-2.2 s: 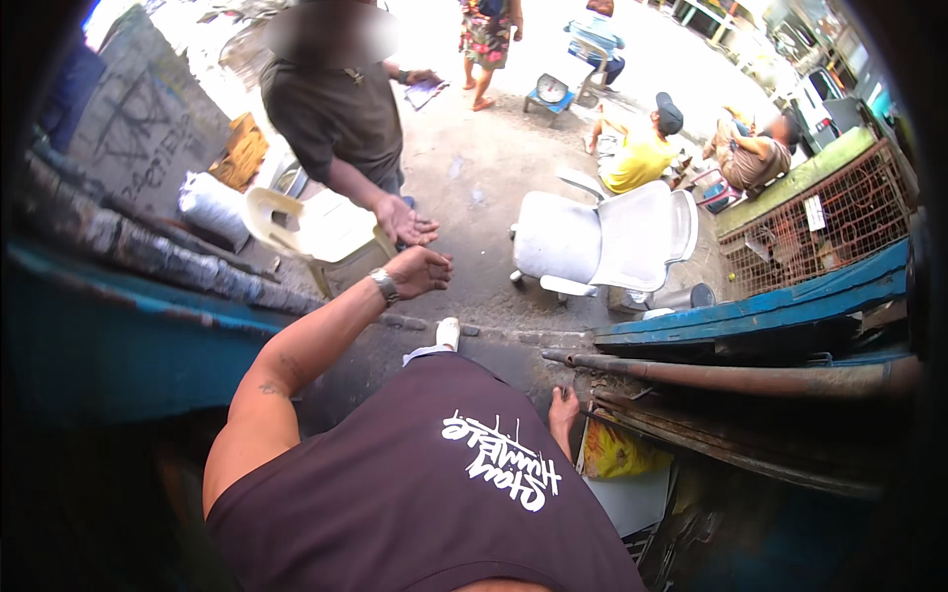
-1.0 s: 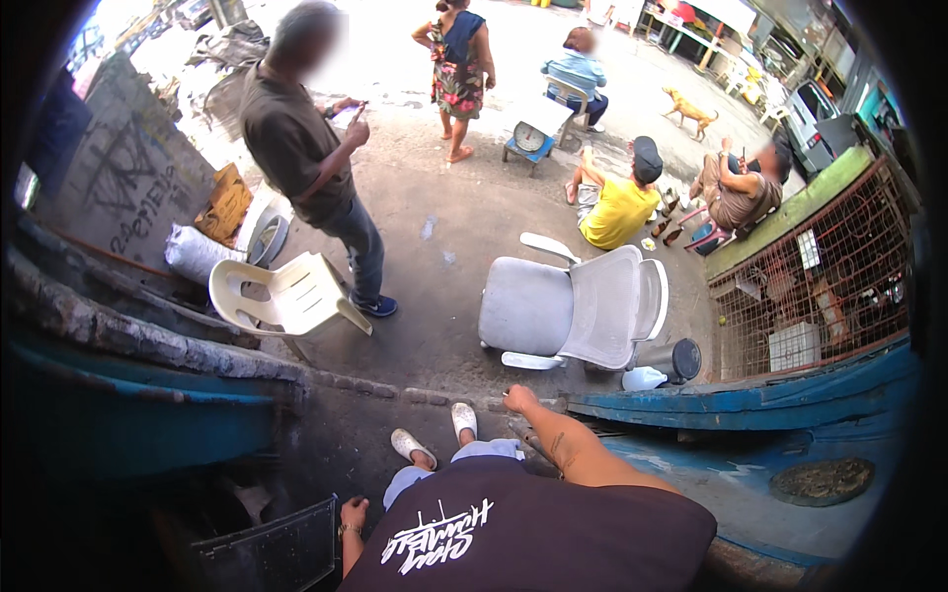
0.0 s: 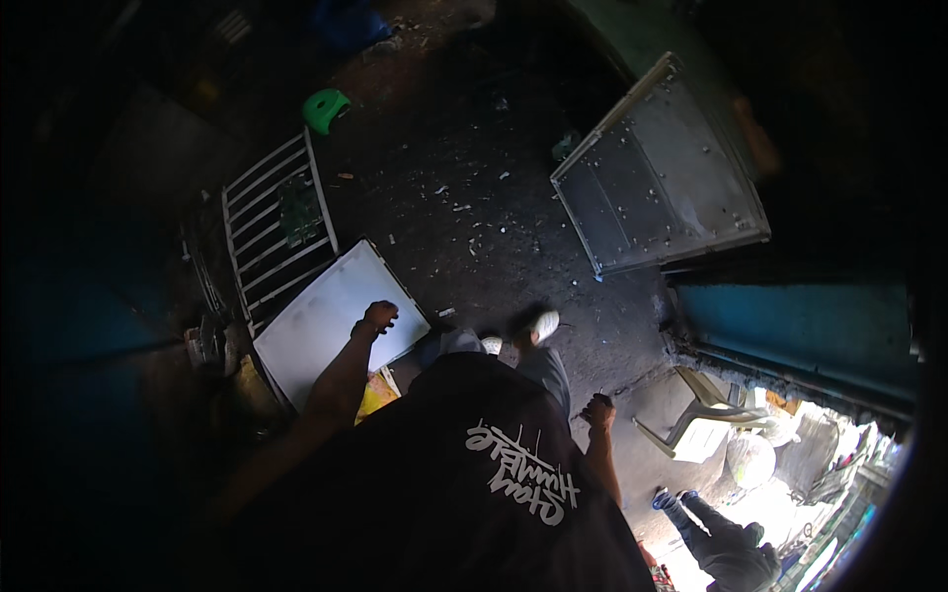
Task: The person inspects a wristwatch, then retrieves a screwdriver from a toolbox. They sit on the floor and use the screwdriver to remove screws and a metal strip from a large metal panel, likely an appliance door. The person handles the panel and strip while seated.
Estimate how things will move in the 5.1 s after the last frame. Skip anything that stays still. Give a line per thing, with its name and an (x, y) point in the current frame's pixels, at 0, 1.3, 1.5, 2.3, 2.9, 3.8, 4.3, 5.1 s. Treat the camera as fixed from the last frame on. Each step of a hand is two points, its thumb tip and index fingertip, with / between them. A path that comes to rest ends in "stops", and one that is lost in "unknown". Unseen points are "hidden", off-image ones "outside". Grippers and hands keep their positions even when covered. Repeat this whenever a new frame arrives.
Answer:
large silver metal panel: (659, 181) (617, 142) (609, 113) (601, 200) (589, 260) (570, 248) stops
orange-handled screwdriver: hidden hidden hidden hidden (578, 409) (591, 282) (576, 293) (597, 309)
small white plastic clip: hidden hidden hidden hidden hidden (605, 237) (593, 251) (589, 254)
left hand: (396, 307)/(397, 310) (455, 83)/(453, 84) (518, 82)/(526, 76) (614, 157)/(614, 147) (591, 227)/(589, 217) (597, 235)/(600, 217) (582, 252)/(589, 235) (589, 253)/(590, 245)
right hand: (592, 400)/(595, 394) (674, 114)/(681, 114) (685, 117)/(687, 113) (574, 414)/(592, 423) (573, 402)/(577, 410) (590, 285)/(593, 282) (573, 293)/(578, 291) (594, 312)/(599, 307)

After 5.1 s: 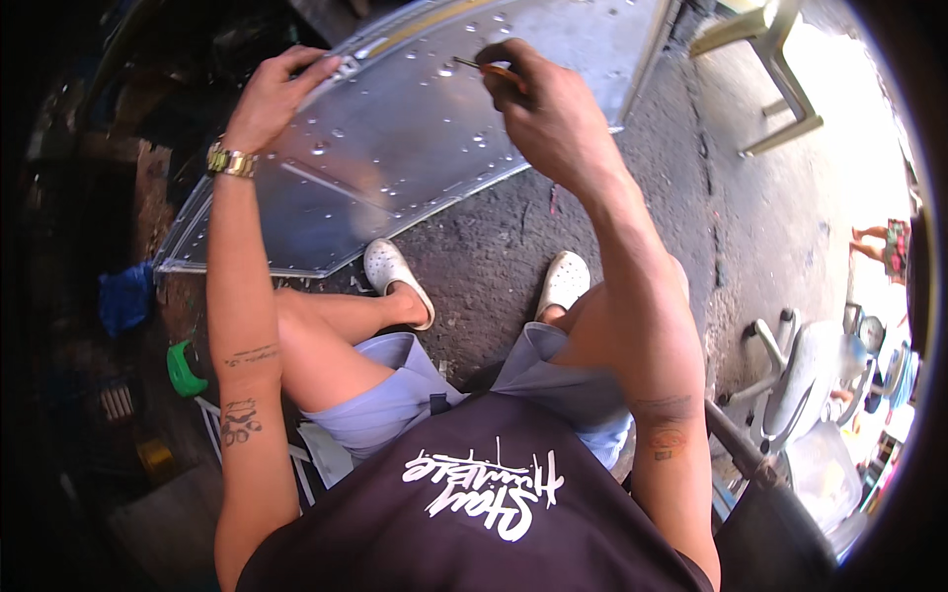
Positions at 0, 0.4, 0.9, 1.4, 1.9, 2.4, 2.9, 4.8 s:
large silver metal panel: (407, 133) (407, 138) (400, 143) (391, 140) (393, 147) (385, 153) (379, 151) (368, 159)
orange-handled screwdriver: (492, 70) (527, 40) (526, 33) (523, 36) (489, 42) (367, 72) hidden hidden
small white plastic clip: (347, 67) (325, 59) (321, 53) (331, 51) (333, 59) (346, 55) (371, 59) (401, 265)
left hand: (334, 64)/(332, 62) (328, 40)/(312, 49) (326, 41)/(317, 49) (330, 38)/(321, 53) (341, 35)/(339, 66) (342, 26)/(342, 63) (353, 38)/(353, 56) (326, 51)/(331, 59)
right hand: (494, 78)/(489, 62) (537, 47)/(529, 40) (532, 37)/(527, 33) (530, 42)/(521, 36) (487, 50)/(480, 35) (337, 88)/(373, 81) (339, 74)/(352, 71) (352, 381)/(369, 384)

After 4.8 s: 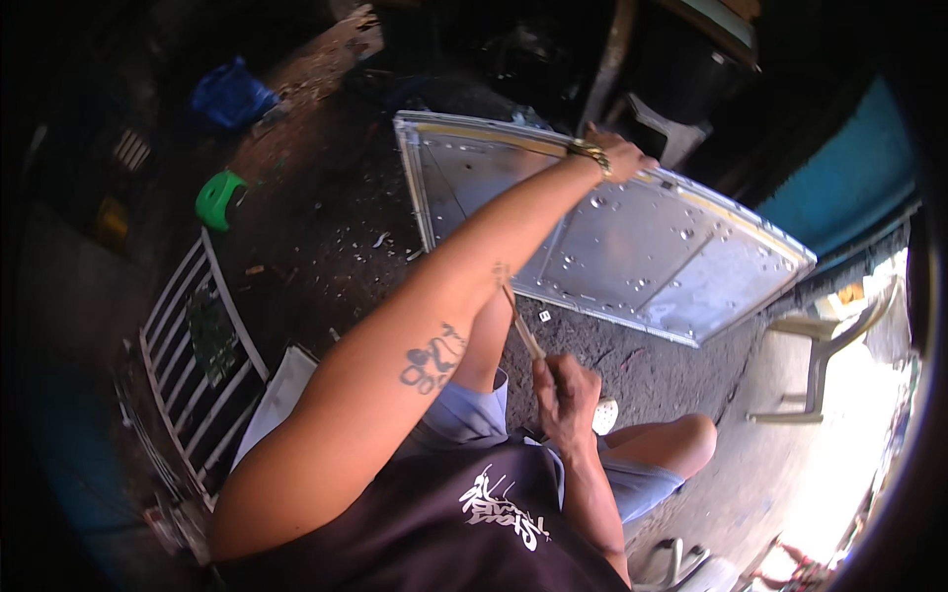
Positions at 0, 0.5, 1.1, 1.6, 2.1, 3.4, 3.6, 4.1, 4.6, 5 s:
large silver metal panel: (600, 237) (575, 226) (588, 224) (573, 220) (533, 207) (544, 215) (548, 210) (553, 221) (573, 210) (577, 208)
long thin white strip: (523, 329) (497, 362) (451, 297) (407, 155) (424, 147) (387, 343) (380, 381) (229, 345) (210, 323) (465, 12)
left hand: (653, 164)/(635, 162) (659, 165)/(633, 163) (653, 147)/(646, 150) (442, 162)/(408, 157) (429, 155)/(441, 172) (357, 416)/(358, 432) (374, 463)/(369, 476) (229, 365)/(237, 380) (199, 342)/(201, 332) outside
right hand: (537, 360)/(544, 372) (506, 397)/(516, 407) (523, 362)/(509, 348) (622, 125)/(629, 128) (527, 108)/(529, 104) (527, 99)/(532, 98) (530, 98)/(531, 96) (532, 110)/(526, 104) (511, 122)/(521, 120) (506, 124)/(516, 123)

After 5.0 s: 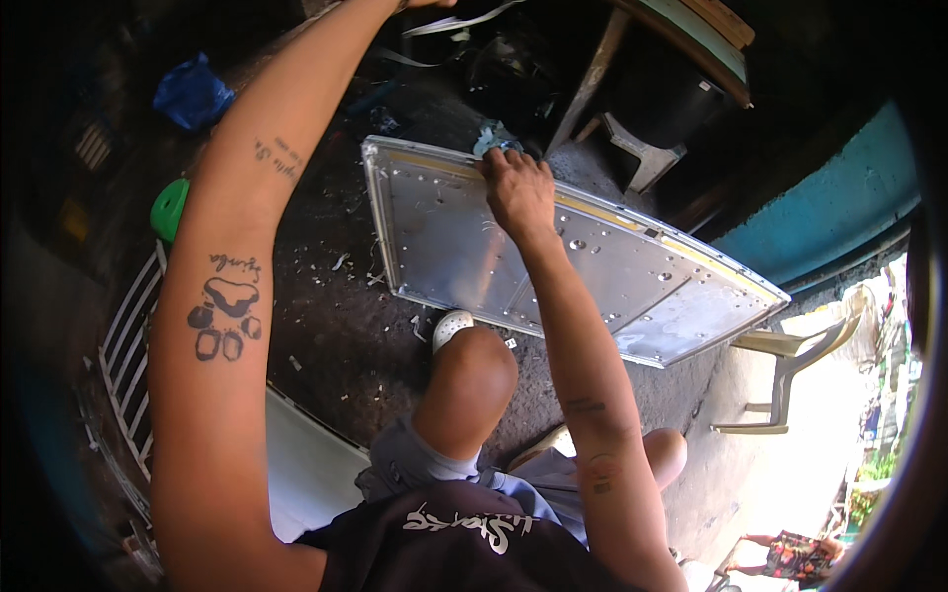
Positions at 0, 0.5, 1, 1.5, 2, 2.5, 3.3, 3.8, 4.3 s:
large silver metal panel: (555, 263) (538, 258) (543, 263) (542, 260) (543, 259) (543, 260) (519, 271) (520, 261) (529, 267)
left hand: (444, 1)/outside (386, 189)/(380, 189) (485, 212)/(477, 219) (538, 209)/(524, 223) (471, 163)/(496, 192) (458, 239)/(467, 274) (386, 248)/(378, 257) (342, 223)/(354, 230) (390, 243)/(390, 256)
right hand: (483, 167)/(494, 164) (493, 158)/(492, 153) (500, 147)/(503, 146) (500, 140)/(501, 147) (498, 141)/(504, 146) (495, 141)/(502, 143) (498, 148)/(516, 142) (496, 153)/(506, 141) (490, 154)/(503, 154)

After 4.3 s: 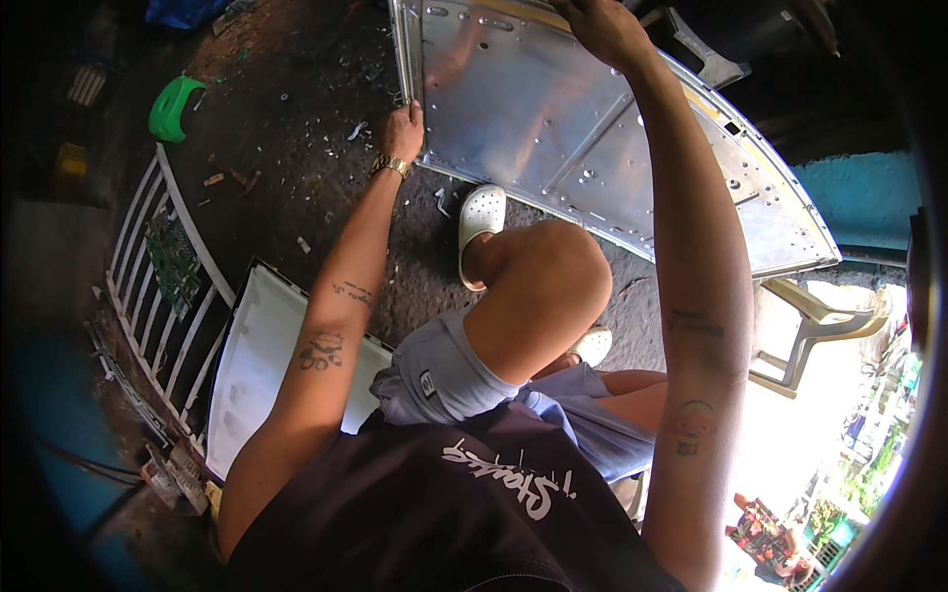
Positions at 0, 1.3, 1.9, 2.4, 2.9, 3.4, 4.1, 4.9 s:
large silver metal panel: (585, 136) (585, 154) (589, 141) (644, 190) (649, 157) (646, 163) (640, 162) (650, 162)
orange-handled screwdriver: hidden hidden hidden hidden (721, 299) (732, 319) (747, 349) hidden
left hand: (418, 100)/(417, 117) (361, 255)/(359, 273) (186, 583)/outside (369, 47)/outside (619, 28)/outside (618, 23)/(580, 1) (617, 33)/outside (632, 52)/(588, 4)
right hand: outside/(567, 4) (591, 13)/outside outside (524, 10)/outside (720, 300)/(700, 291) (747, 536)/(759, 484) (736, 370)/(723, 354) (743, 163)/(730, 149)

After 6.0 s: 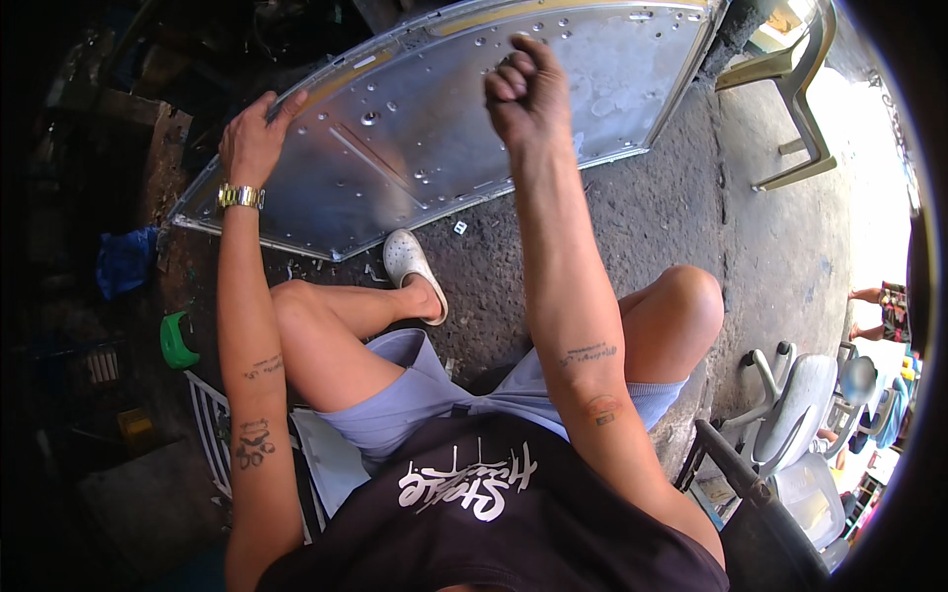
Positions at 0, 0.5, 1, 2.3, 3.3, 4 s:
large silver metal panel: (437, 130) (469, 111) (457, 137) (376, 131) (383, 126) (384, 129)
orange-handled screwdriver: hidden (501, 225) hidden (548, 231) (528, 253) (531, 253)
left hand: (304, 97)/(268, 95) (283, 102)/(254, 99) (282, 116)/(254, 121) (233, 89)/(223, 94) (241, 91)/(230, 99) (243, 93)/(231, 104)
right hand: (527, 35)/(518, 40) (492, 224)/(500, 220) (659, 158)/(650, 158) (530, 237)/(525, 238) (522, 257)/(519, 255) (524, 259)/(520, 256)

